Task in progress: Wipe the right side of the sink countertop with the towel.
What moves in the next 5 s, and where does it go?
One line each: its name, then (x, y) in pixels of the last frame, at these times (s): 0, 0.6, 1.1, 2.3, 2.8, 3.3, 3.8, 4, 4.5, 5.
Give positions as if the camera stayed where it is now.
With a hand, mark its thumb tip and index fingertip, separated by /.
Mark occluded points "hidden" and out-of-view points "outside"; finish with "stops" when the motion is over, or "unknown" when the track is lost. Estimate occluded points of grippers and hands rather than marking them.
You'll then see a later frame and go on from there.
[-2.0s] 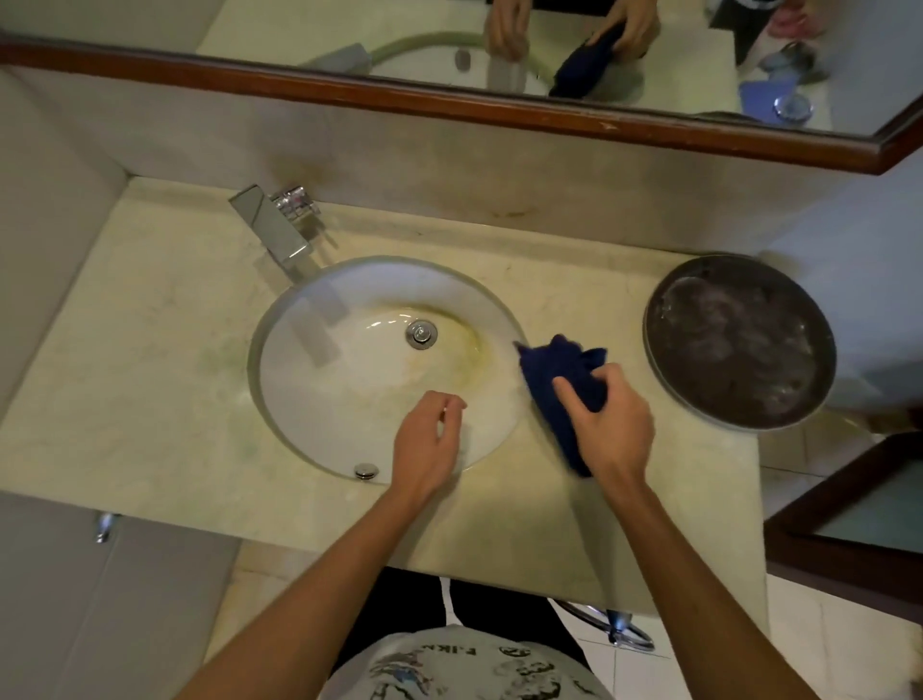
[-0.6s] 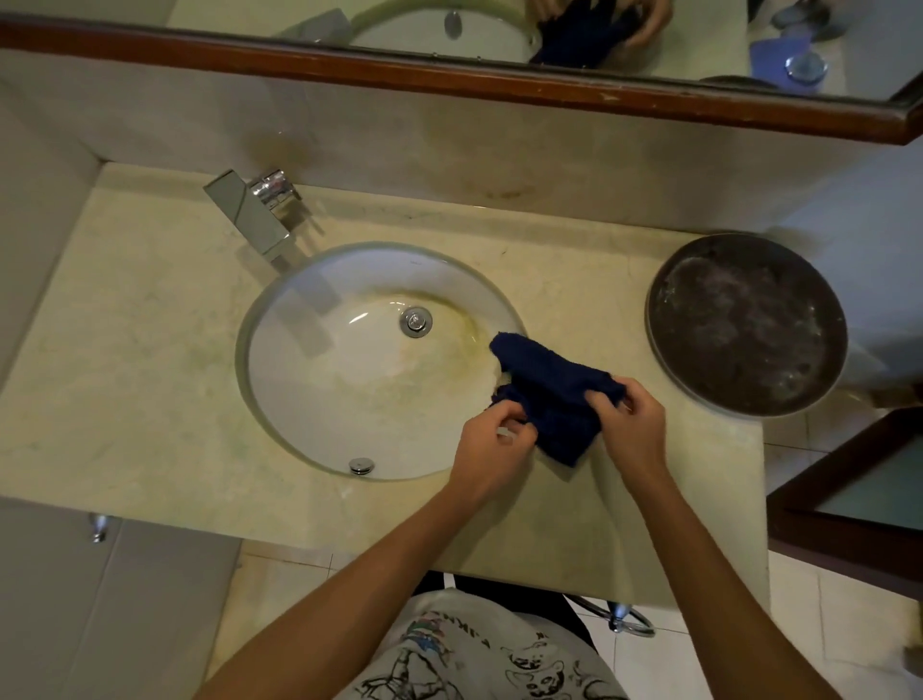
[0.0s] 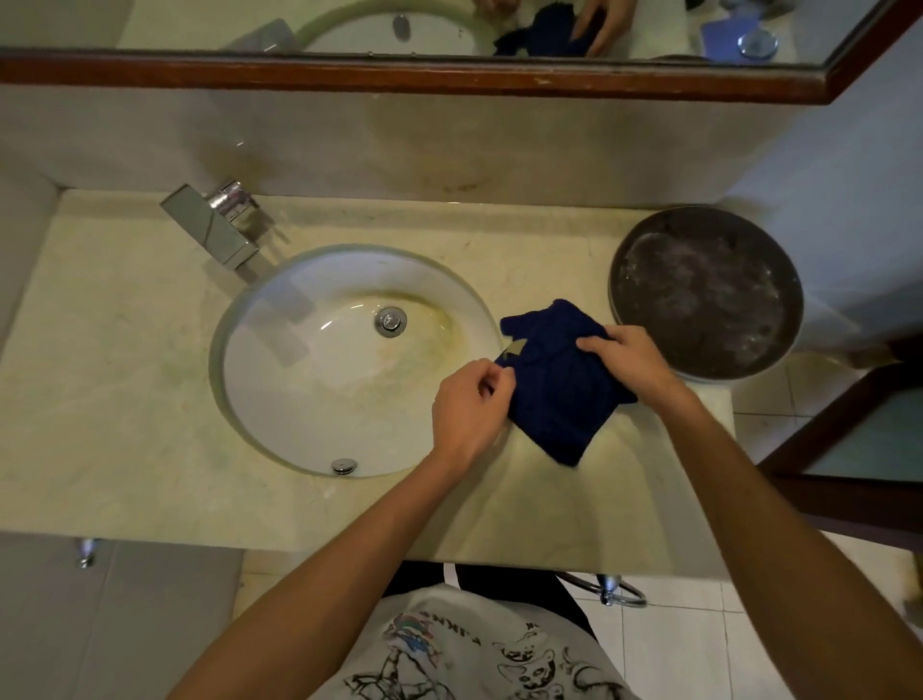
dark blue towel: (560, 381) (528, 333) (469, 377) (372, 225) (533, 249) (535, 259) (545, 275) (548, 263) (613, 425) (666, 491)
left hand: (507, 370)/(510, 391) (511, 322)/(520, 310) (436, 369)/(439, 350) (388, 391)/(394, 393) (393, 416)/(399, 428) (385, 418)/(387, 437) (385, 419)/(382, 449) stops
right hand: (578, 342)/(577, 348) (593, 294)/(606, 248) (493, 378)/(490, 358) (353, 233)/(369, 210) (534, 236)/(548, 218) (510, 254)/(539, 229) (526, 269)/(551, 237) (528, 258)/(554, 227) (594, 416)/(611, 374) (646, 481)/(684, 447)

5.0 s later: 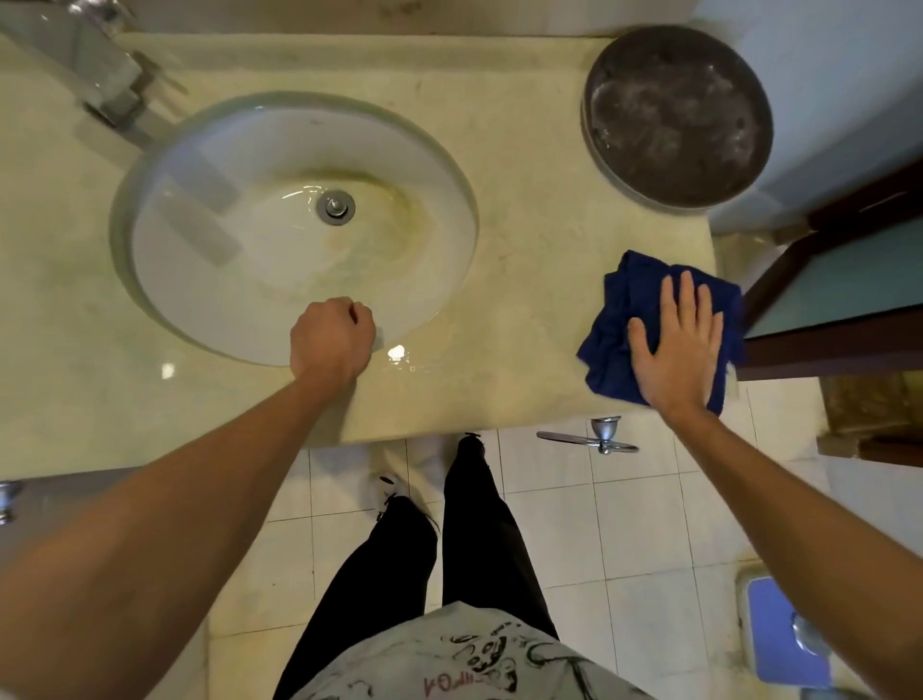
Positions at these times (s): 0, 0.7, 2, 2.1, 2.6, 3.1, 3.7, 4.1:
dark blue towel: (658, 329) (520, 315) (495, 356) (494, 330) (475, 117) (515, 160) (553, 336) (314, 397)
left hand: (353, 303)/(352, 338) (348, 301)/(351, 332) (200, 269)/(206, 290) (200, 271)/(206, 293) (201, 278)/(207, 296) (200, 276)/(205, 294) (193, 273)/(202, 305) (201, 265)/(215, 289)
right hand: (639, 322)/(672, 283) (495, 311)/(518, 266) (478, 350)/(500, 302) (477, 320)/(502, 274) (451, 104)/(471, 66) (495, 153)/(515, 113) (534, 326)/(569, 288) (283, 397)/(303, 336)

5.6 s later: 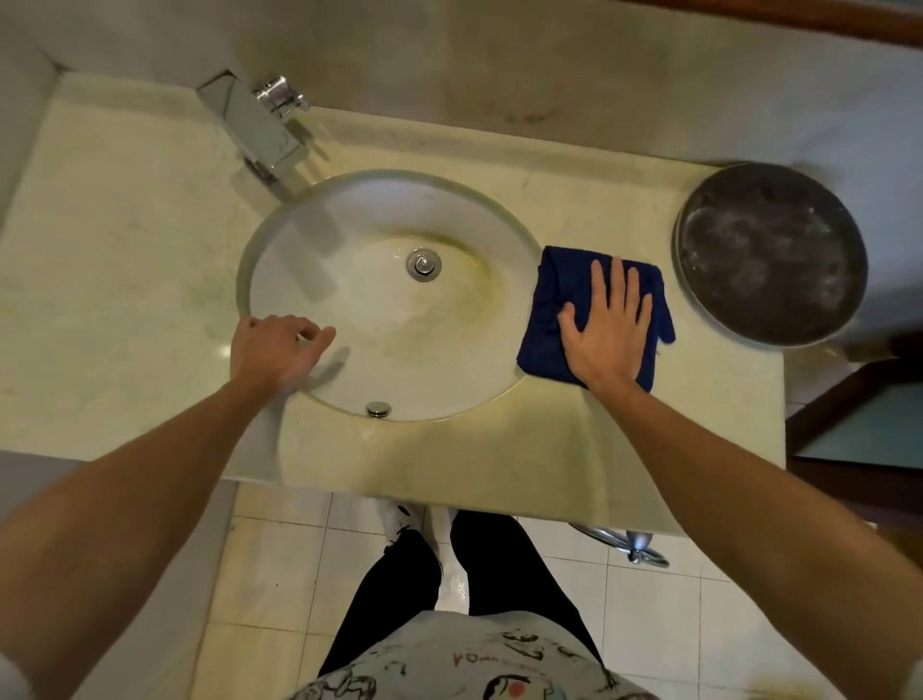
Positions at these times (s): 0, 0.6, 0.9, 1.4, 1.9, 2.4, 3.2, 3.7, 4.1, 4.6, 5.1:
dark blue towel: (591, 315) (593, 323) (601, 349) (577, 336) (554, 268) (385, 81) (517, 202) (490, 383) (454, 413) (265, 361) (267, 217)
left hand: (330, 327)/(317, 340) (578, 286)/(572, 240) (569, 347)/(570, 322) (416, 346)/(413, 352) (346, 328)/(346, 341) (346, 336)/(342, 348) (345, 335)/(336, 353) (342, 335)/(336, 356) (285, 326)/(298, 340) (154, 326)/(175, 321) (215, 321)/(225, 315)
right hand: (572, 309)/(602, 270) (610, 282)/(615, 260) (624, 352)/(629, 330) (589, 359)/(598, 305) (568, 242)/(540, 266) (403, 142)/(416, 111) (544, 226)/(525, 178) (486, 414)/(493, 363) (465, 447)/(474, 389) (275, 398)/(264, 336) (281, 240)/(271, 188)

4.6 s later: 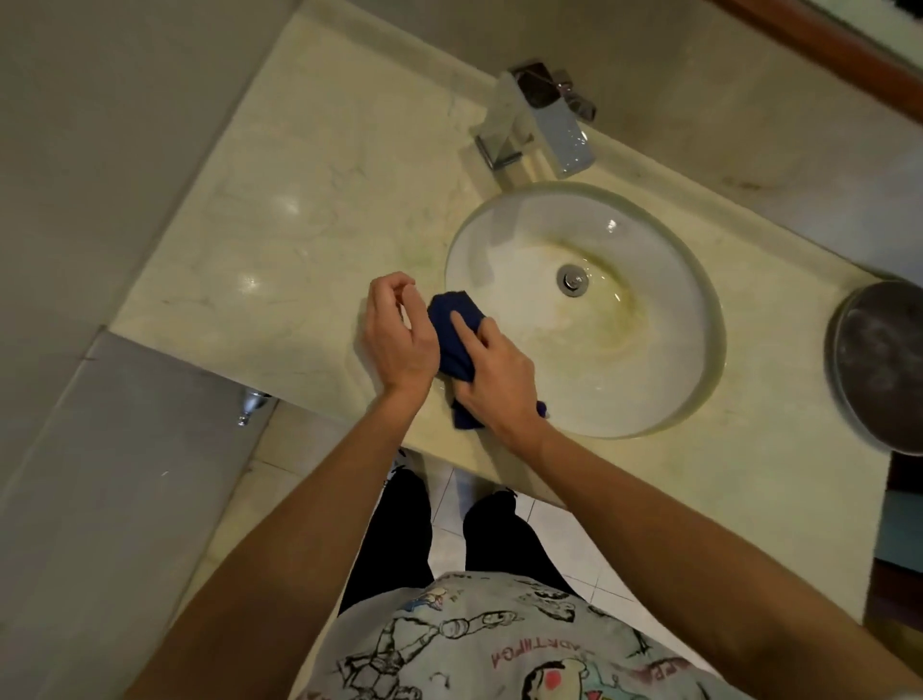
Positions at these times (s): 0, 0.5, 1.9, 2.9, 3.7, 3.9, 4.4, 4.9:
dark blue towel: (459, 343) (483, 202) (467, 202) (703, 253) (477, 336) (474, 262) (508, 231) (666, 324)
left hand: (401, 288)/(409, 286) (434, 294)/(432, 288) (435, 301)/(426, 289) (492, 295)/(484, 294) (425, 278)/(426, 274) (427, 280)/(427, 275) (434, 283)/(432, 278) (435, 286)/(433, 282)
right hand: (460, 381)/(463, 319) (490, 228)/(496, 175) (483, 227)/(476, 175) (713, 250)/(708, 240) (476, 329)/(466, 303) (484, 240)/(484, 240) (548, 238)/(518, 211) (690, 374)/(689, 309)

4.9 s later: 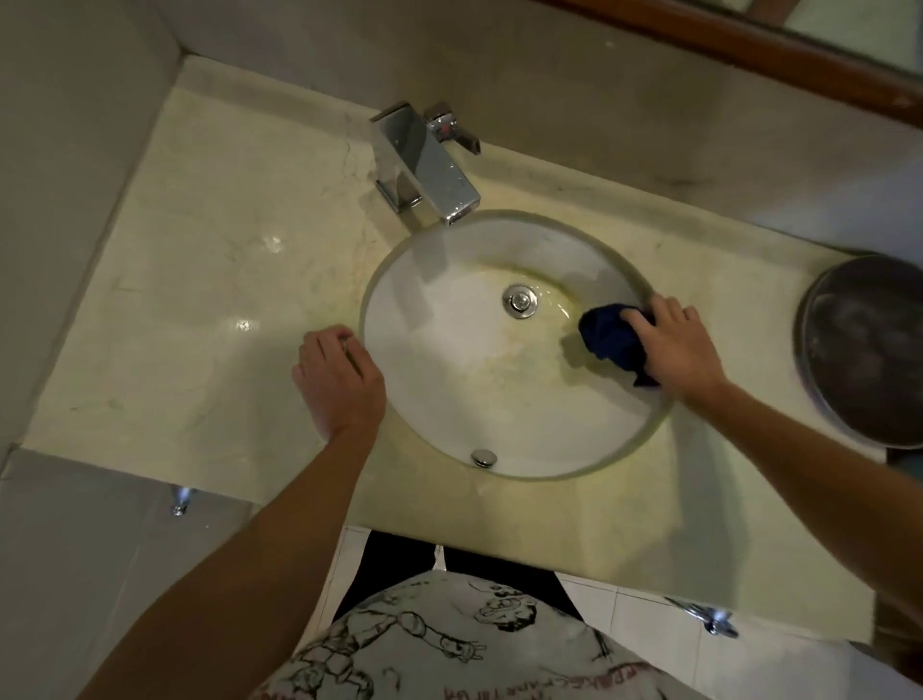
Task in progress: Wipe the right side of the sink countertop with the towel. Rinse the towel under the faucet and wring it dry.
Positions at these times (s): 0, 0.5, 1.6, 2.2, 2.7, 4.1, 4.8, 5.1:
dark blue towel: (614, 339) (511, 433) (406, 354) (512, 279) (469, 270) (461, 299) (441, 268) (450, 284)
left hand: (348, 347)/(349, 340) (349, 347)/(351, 341) (345, 338)/(347, 337) (550, 265)/(508, 270) (487, 266)/(457, 245) (474, 277)/(455, 274) (475, 271)/(447, 260) (462, 271)/(440, 262)
right hand: (646, 390)/(636, 321) (548, 467)/(538, 431) (430, 364)/(415, 335) (520, 323)/(524, 290) (473, 136)/(480, 118) (449, 333)/(474, 283) (446, 281)/(453, 284) (475, 309)/(479, 319)

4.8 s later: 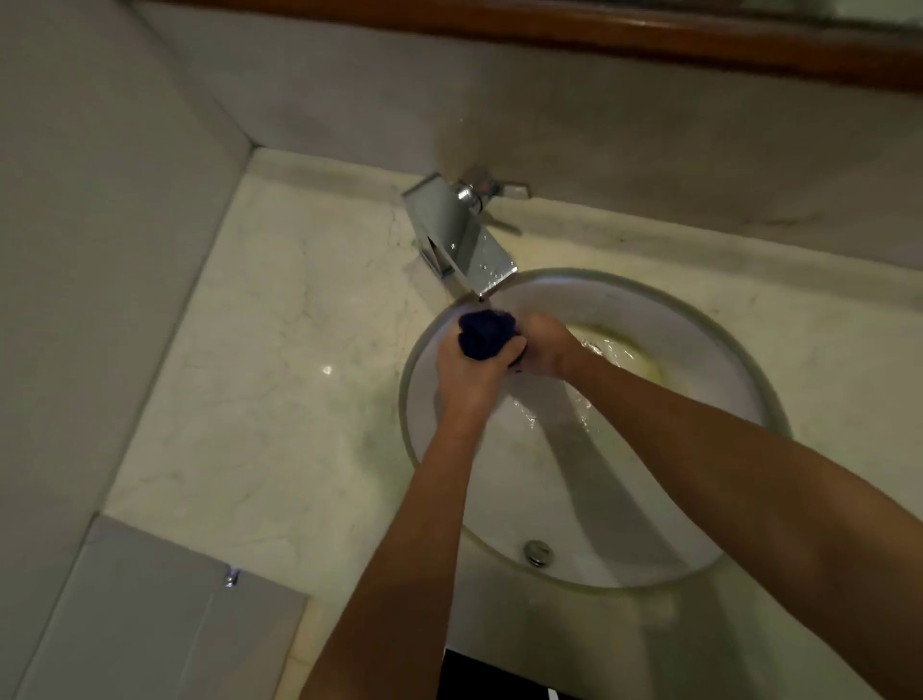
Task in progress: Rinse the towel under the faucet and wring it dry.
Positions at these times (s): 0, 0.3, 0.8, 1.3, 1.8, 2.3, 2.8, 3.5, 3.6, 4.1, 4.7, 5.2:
dark blue towel: (487, 335) (498, 352) (505, 356) (509, 362) (505, 366) (570, 394) (569, 419) (549, 439) (558, 440) (553, 447) (541, 410) (554, 406)
left hand: (523, 340)/(494, 327) (508, 340)/(484, 330) (512, 377)/(517, 334) (529, 326)/(512, 318) (521, 338)/(508, 332) (538, 316)/(571, 297) (592, 328)/(595, 317) (565, 389)/(566, 392) (588, 380)/(581, 381) (589, 349)/(601, 347) (554, 358)/(546, 363) (554, 336)/(570, 330)
right hand: (496, 345)/(503, 349) (527, 377)/(533, 386) (497, 314)/(479, 333) (495, 391)/(538, 296) (535, 247)/(515, 204) unknown

